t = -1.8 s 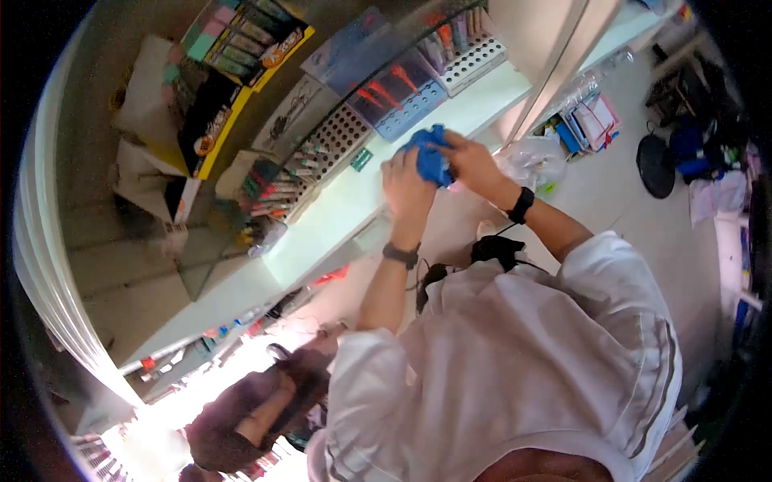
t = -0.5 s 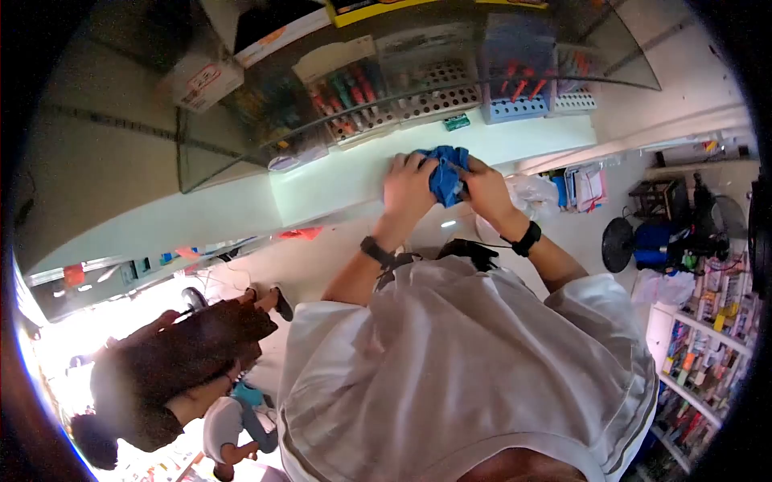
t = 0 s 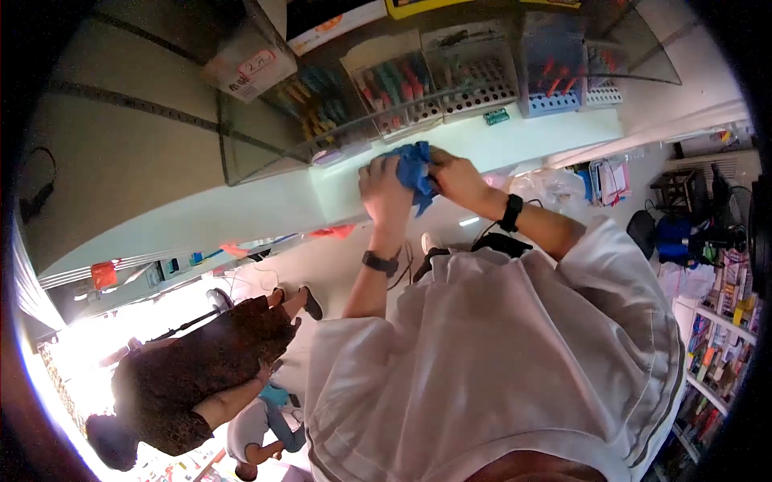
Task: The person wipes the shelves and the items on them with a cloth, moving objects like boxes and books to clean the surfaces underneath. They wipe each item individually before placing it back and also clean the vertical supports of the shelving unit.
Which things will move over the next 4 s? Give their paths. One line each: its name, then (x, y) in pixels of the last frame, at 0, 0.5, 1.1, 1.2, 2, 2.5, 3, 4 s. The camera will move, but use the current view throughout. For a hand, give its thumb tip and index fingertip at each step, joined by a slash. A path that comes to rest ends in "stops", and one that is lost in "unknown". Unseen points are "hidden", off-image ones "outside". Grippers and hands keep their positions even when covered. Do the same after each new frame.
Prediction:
blue cleaning cloth: (415, 171) (451, 174) (432, 164) (433, 176) (386, 194) (406, 193) (459, 179) (550, 144)
left hand: (400, 179)/(398, 157) (436, 192)/(438, 164) (416, 173)/(418, 150) (416, 189)/(419, 166) (369, 208)/(370, 181) (394, 208)/(394, 181) (444, 193)/(449, 164) (536, 166)/(543, 131)
right hand: (433, 179)/(427, 167) (464, 188)/(452, 162) (447, 172)/(438, 153) (450, 185)/(436, 162) (402, 194)/(384, 181) (421, 198)/(406, 183) (474, 188)/(460, 165) (562, 153)/(554, 128)

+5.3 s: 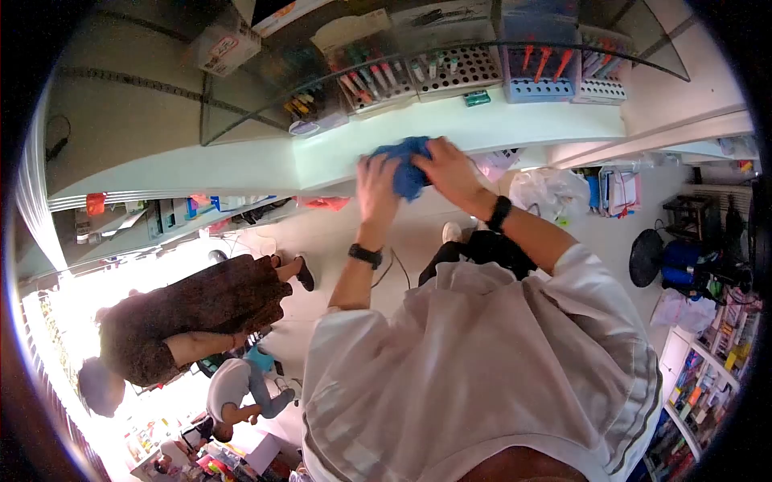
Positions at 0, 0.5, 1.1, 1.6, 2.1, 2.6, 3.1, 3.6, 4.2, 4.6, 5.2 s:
blue cleaning cloth: (407, 166) (417, 163) (431, 166) (627, 155) (730, 155) hidden (709, 136) hidden hidden hidden hidden
left hand: (396, 181)/(399, 158) (403, 182)/(406, 160) (423, 177)/(422, 156) (610, 159)/(621, 142) (722, 158)/(736, 152) unknown
right hand: (430, 168)/(416, 156) (432, 165)/(425, 155) (446, 166)/(437, 155) (634, 163)/(634, 147) (724, 162)/(740, 154) unknown

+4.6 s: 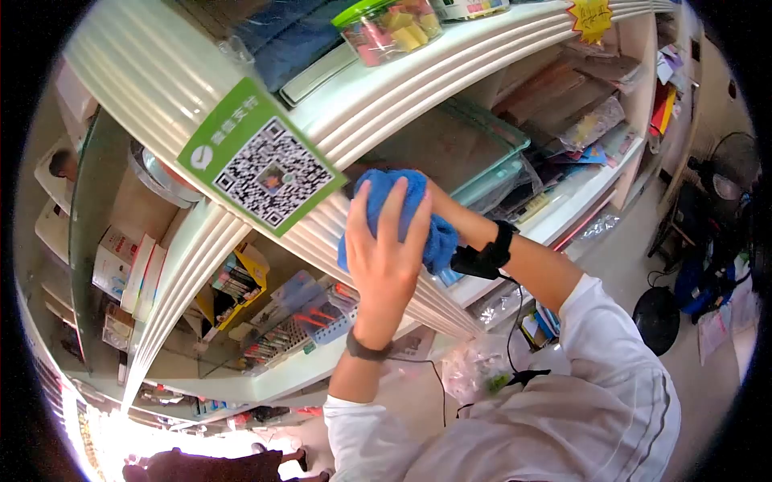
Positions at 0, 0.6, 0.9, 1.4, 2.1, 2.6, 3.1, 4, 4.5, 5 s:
blue cleaning cloth: (401, 217) (388, 203) (397, 228) (499, 295) (555, 234) (535, 239) (543, 253) (523, 308) (426, 301) (416, 287)
left hand: (412, 226)/(427, 194) (410, 210)/(426, 178) (414, 241)/(422, 211) (500, 315)/(510, 294) (548, 254)/(545, 230) (534, 262)/(528, 238) (537, 270)/(533, 251) (514, 324)/(510, 296) (420, 306)/(399, 301) (409, 312)/(377, 292)
right hand: (393, 184)/(375, 185) (380, 187)/(373, 197) (392, 212)/(382, 199) (503, 288)/(490, 267) (560, 233)/(553, 221) (541, 234)/(530, 226) (548, 247)/(542, 240) (536, 308)/(525, 289) (445, 301)/(436, 270) (445, 285)/(435, 254)

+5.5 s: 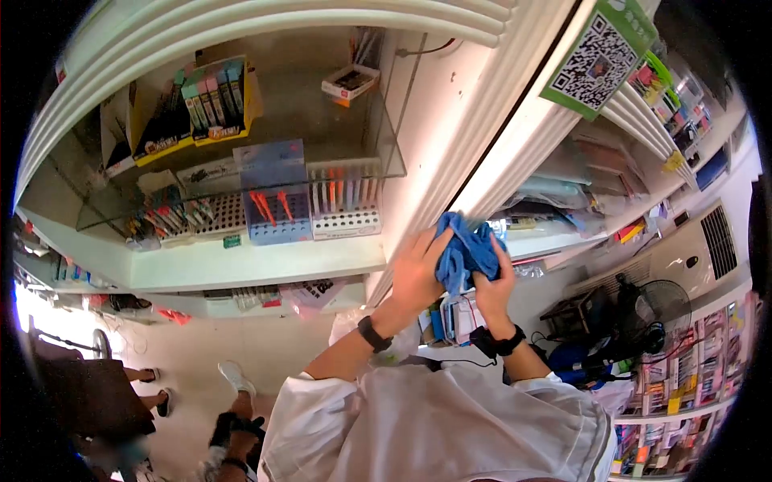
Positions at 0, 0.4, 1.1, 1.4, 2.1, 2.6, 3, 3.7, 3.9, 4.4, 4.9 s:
blue cleaning cloth: (466, 251) (541, 161) (514, 194) (459, 154) (428, 194) (297, 180) (355, 206) (339, 193) (362, 194) (357, 194) (221, 212)
left hand: (448, 266)/(451, 227) (523, 192)/(532, 124) (497, 212)/(504, 160) (438, 151)/(429, 110) (402, 193)/(411, 152) (293, 189)/(286, 149) (355, 216)/(354, 186) (332, 203)/(338, 171) (350, 205)/(361, 171) (342, 208)/(356, 175) (223, 217)/(217, 193)
right hand: (478, 266)/(491, 230) (553, 182)/(567, 137) (520, 198)/(552, 158) (475, 191)/(495, 137) (441, 225)/(447, 175) (319, 203)/(320, 160) (366, 221)/(369, 180) (361, 202)/(354, 163) (379, 210)/(378, 165) (370, 207)/(371, 166) (240, 210)/(232, 182)

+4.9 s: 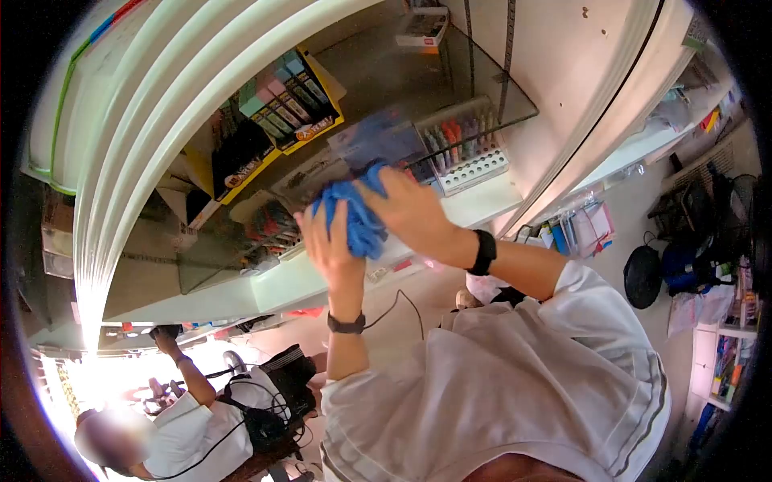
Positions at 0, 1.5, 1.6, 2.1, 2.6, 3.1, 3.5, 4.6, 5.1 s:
blue cleaning cloth: (358, 214) (466, 222) (449, 230) (462, 222) (438, 238) (433, 233) (473, 227) (595, 190) (629, 189)
left hand: (359, 218)/(345, 197) (458, 233)/(457, 210) (444, 241)/(441, 216) (453, 235)/(452, 208) (433, 248)/(429, 224) (434, 246)/(425, 221) (466, 239)/(467, 215) (592, 200)/(598, 182) (625, 196)/(631, 181)
right hand: (380, 204)/(360, 179) (472, 222)/(474, 216) (458, 227)/(458, 220) (469, 226)/(468, 216) (446, 239)/(447, 231) (444, 235)/(441, 227) (481, 226)/(477, 210) (597, 196)/(602, 162) (633, 200)/(632, 164)

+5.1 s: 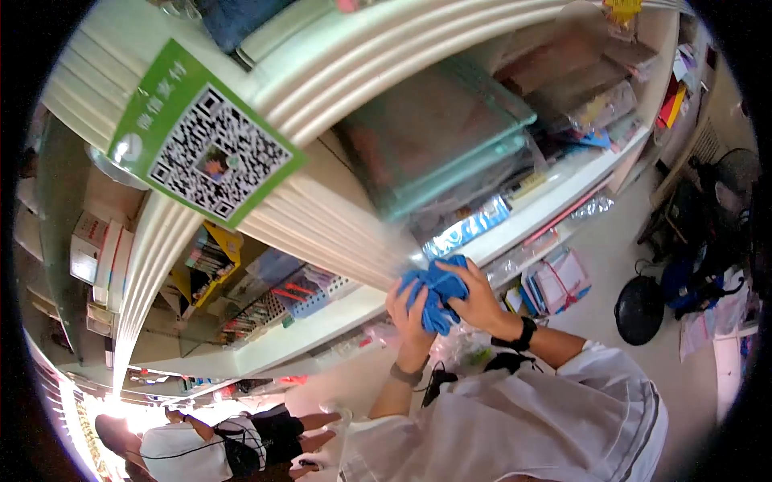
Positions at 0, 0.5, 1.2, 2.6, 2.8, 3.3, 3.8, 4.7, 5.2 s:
blue cleaning cloth: (437, 290) (471, 270) (509, 250) (549, 148) (540, 156) (476, 259) (504, 237) (347, 319) (315, 329)
left hand: (437, 297)/(426, 286) (468, 275)/(451, 253) (500, 263)/(496, 234) (546, 168)/(531, 145) (538, 178)/(524, 155) (474, 277)/(466, 261) (499, 265)/(495, 241) (343, 330)/(336, 314) (316, 340)/(304, 324)
right hand: (455, 297)/(439, 263) (487, 276)/(476, 238) (519, 258)/(516, 229) (561, 147)/(564, 121) (549, 154)/(549, 131) (482, 264)/(470, 248) (509, 238)/(500, 221) (362, 330)/(343, 311) (321, 334)/(306, 321)

